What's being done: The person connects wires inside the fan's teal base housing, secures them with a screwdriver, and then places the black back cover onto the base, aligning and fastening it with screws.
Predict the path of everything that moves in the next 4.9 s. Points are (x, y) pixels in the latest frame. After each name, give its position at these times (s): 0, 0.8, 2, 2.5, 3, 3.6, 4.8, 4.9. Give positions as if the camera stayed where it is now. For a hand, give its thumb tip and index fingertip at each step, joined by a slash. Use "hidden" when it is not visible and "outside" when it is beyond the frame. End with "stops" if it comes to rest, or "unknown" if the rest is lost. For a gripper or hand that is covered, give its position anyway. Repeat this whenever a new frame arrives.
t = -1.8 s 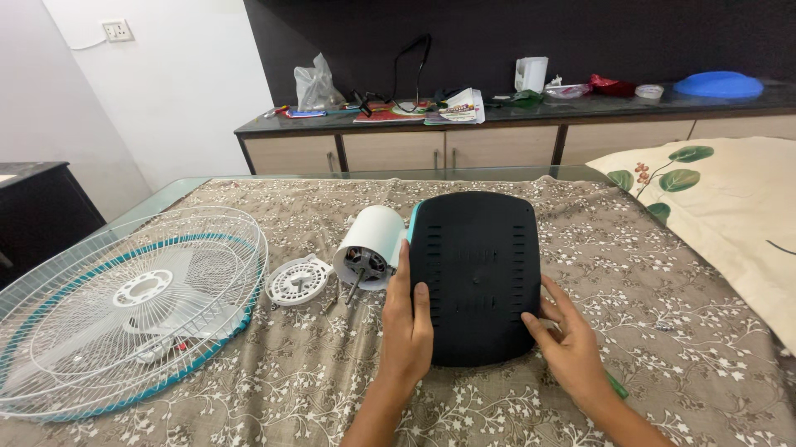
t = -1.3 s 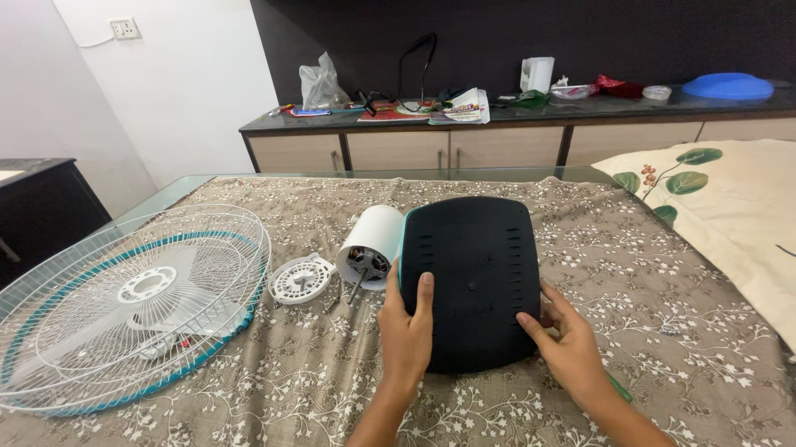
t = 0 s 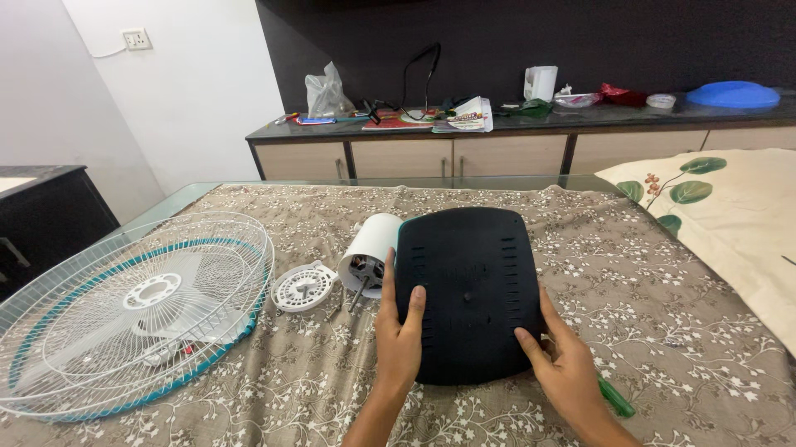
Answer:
fan base with black back cover: (468, 296) (465, 295) (450, 293) (452, 295) (461, 292) stops
left hand: (420, 290)/(389, 255) (419, 288)/(392, 250) (409, 279)/(385, 251) (418, 285)/(381, 243) (423, 285)/(389, 251) (441, 307)/(390, 252) (439, 299)/(387, 253) (441, 298)/(386, 250)
right hand: (519, 330)/(539, 287) (518, 261)/(524, 239) (403, 219)/(417, 216) (419, 242)/(430, 193) (447, 347)/(442, 297) (486, 335)/(527, 288) (497, 338)/(514, 309) (495, 338)/(514, 310)

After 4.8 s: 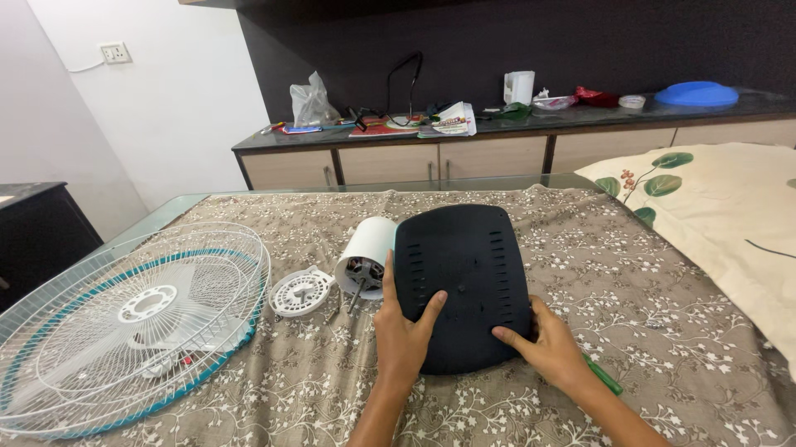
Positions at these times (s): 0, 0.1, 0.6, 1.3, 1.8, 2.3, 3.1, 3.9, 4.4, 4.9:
green-handled screwdriver: (593, 368) (593, 368) (593, 368) (593, 368) hidden hidden hidden (585, 349) (575, 358) (568, 359)
small silver screw: hidden hidden hidden (664, 325) (535, 325) (527, 337) (526, 346) (528, 338) stops
left hand: (441, 296)/(388, 254) (443, 295)/(387, 251) (444, 295)/(388, 252) (443, 295)/(390, 250) (439, 294)/(393, 265) (440, 292)/(398, 266) (447, 294)/(403, 265) (445, 295)/(395, 267) stops
right hand: (497, 331)/(510, 303) (495, 331)/(510, 304) (591, 283)/(596, 281) (670, 329)/(667, 317) (537, 331)/(536, 327) (532, 341)/(528, 333) (524, 340)/(529, 344) (575, 353)/(596, 352) (569, 359)/(576, 359) (564, 361)/(570, 360)

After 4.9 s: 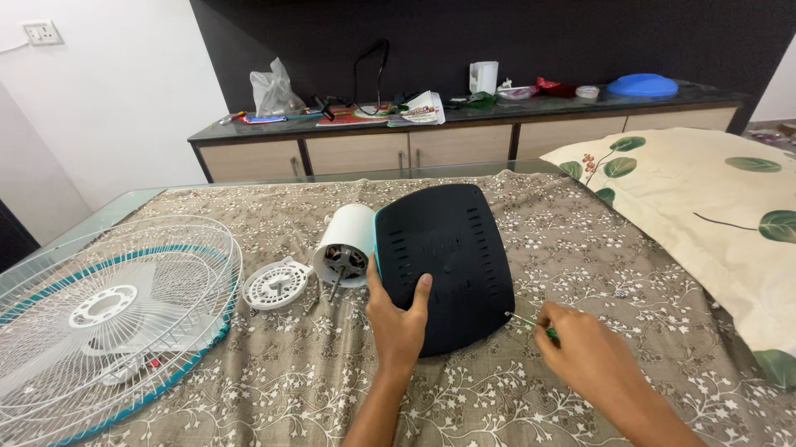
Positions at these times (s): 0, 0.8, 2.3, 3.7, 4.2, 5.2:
green-handled screwdriver: (549, 330) (547, 332) (537, 333) (531, 328) stops
right hand: (543, 334)/(548, 333) (540, 334)/(545, 332) (531, 332)/(548, 344) (527, 332)/(543, 331) (530, 336)/(541, 329) (548, 338)/(537, 321)

